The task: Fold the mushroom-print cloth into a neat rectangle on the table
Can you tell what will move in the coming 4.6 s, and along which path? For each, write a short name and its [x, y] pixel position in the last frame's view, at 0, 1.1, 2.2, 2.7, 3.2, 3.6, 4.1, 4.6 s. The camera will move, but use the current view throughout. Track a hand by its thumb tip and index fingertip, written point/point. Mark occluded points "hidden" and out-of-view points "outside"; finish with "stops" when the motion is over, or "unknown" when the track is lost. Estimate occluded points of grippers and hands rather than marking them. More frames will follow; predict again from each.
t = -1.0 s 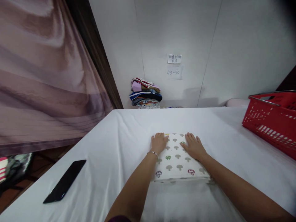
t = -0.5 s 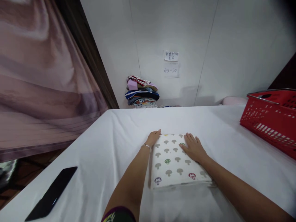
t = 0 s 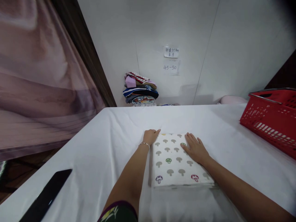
white mushroom-print cloth: [179, 158] [179, 158] [175, 154] [175, 155] [176, 154] [172, 154] [169, 154] [177, 160]
left hand: [160, 130]/[157, 138] [171, 144]/[166, 134] [162, 145]/[152, 140] [164, 153]/[155, 144] unknown
right hand: [183, 145]/[185, 136] [180, 147]/[182, 136] [179, 144]/[182, 136] [178, 154]/[181, 143] [189, 155]/[190, 144] [190, 167]/[191, 153] [185, 140]/[184, 132] [200, 165]/[197, 152]

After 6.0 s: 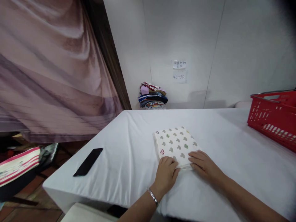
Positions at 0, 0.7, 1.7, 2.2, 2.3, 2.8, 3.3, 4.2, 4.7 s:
left hand: [178, 168]/[180, 166] [177, 167]/[179, 169] [178, 169]/[179, 169] [178, 170]/[178, 171] [178, 170]/[178, 172] [178, 168]/[177, 171] [176, 160]/[175, 152] [173, 144]/[167, 136] [174, 139]/[167, 135]
right hand: [193, 164]/[187, 160] [194, 166]/[188, 162] [194, 166]/[189, 164] [193, 167]/[187, 164] [192, 168]/[186, 165] [190, 167]/[185, 166] [189, 166]/[187, 170] [180, 147]/[178, 139] [178, 140]/[179, 134]

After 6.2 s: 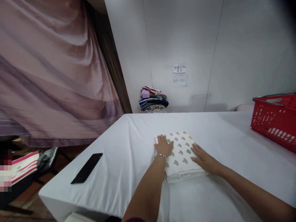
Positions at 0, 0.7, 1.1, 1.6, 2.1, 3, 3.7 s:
white mushroom-print cloth: [181, 154] [182, 154] [182, 154] [186, 149] stops
left hand: [172, 141]/[165, 136] [166, 151]/[158, 145] [167, 150]/[159, 146] [170, 146]/[161, 142] [171, 159]/[165, 149] [168, 159]/[167, 152] [168, 160]/[167, 152]
right hand: [192, 158]/[190, 148] [197, 150]/[200, 143] [198, 149]/[199, 142] [203, 149]/[206, 144] [190, 174]/[183, 159] [174, 165]/[173, 168] [174, 166]/[173, 171]

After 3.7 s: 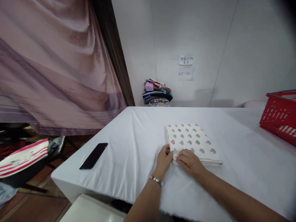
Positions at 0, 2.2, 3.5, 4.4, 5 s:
left hand: [172, 153]/[171, 145] [176, 156]/[171, 145] [184, 159]/[185, 157] [186, 161]/[186, 161] [191, 161]/[190, 162]
right hand: [179, 159]/[177, 163] [169, 141]/[169, 136] [195, 158]/[194, 162] [204, 161]/[200, 160] [205, 161]/[203, 163]

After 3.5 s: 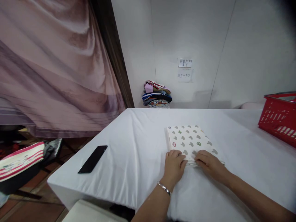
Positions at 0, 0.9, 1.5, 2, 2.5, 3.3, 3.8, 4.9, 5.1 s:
left hand: [186, 161]/[187, 159] [188, 163]/[188, 162] [193, 163]/[192, 164] [198, 163]/[198, 163] [197, 163]/[198, 163] [197, 163]/[197, 165] [196, 163]/[195, 166] [197, 167]/[193, 151] [196, 168]/[193, 152]
right hand: [197, 160]/[196, 164] [206, 163]/[202, 162] [207, 163]/[206, 164] [213, 164]/[210, 163] [214, 165]/[211, 163] [214, 165]/[212, 164] [207, 173]/[199, 160] [195, 138]/[193, 130] [193, 138]/[192, 132]

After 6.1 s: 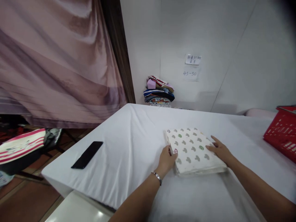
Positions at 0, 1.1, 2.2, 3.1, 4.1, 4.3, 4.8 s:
left hand: [176, 154]/[173, 148] [167, 139]/[167, 135] [165, 133]/[168, 131] [183, 143]/[181, 136] [205, 170]/[205, 161] stops
right hand: [207, 145]/[210, 138] [179, 156]/[175, 148] [180, 177]/[175, 158] [203, 158]/[202, 146] [229, 164]/[223, 157] [229, 166]/[224, 161] [229, 167]/[228, 166]

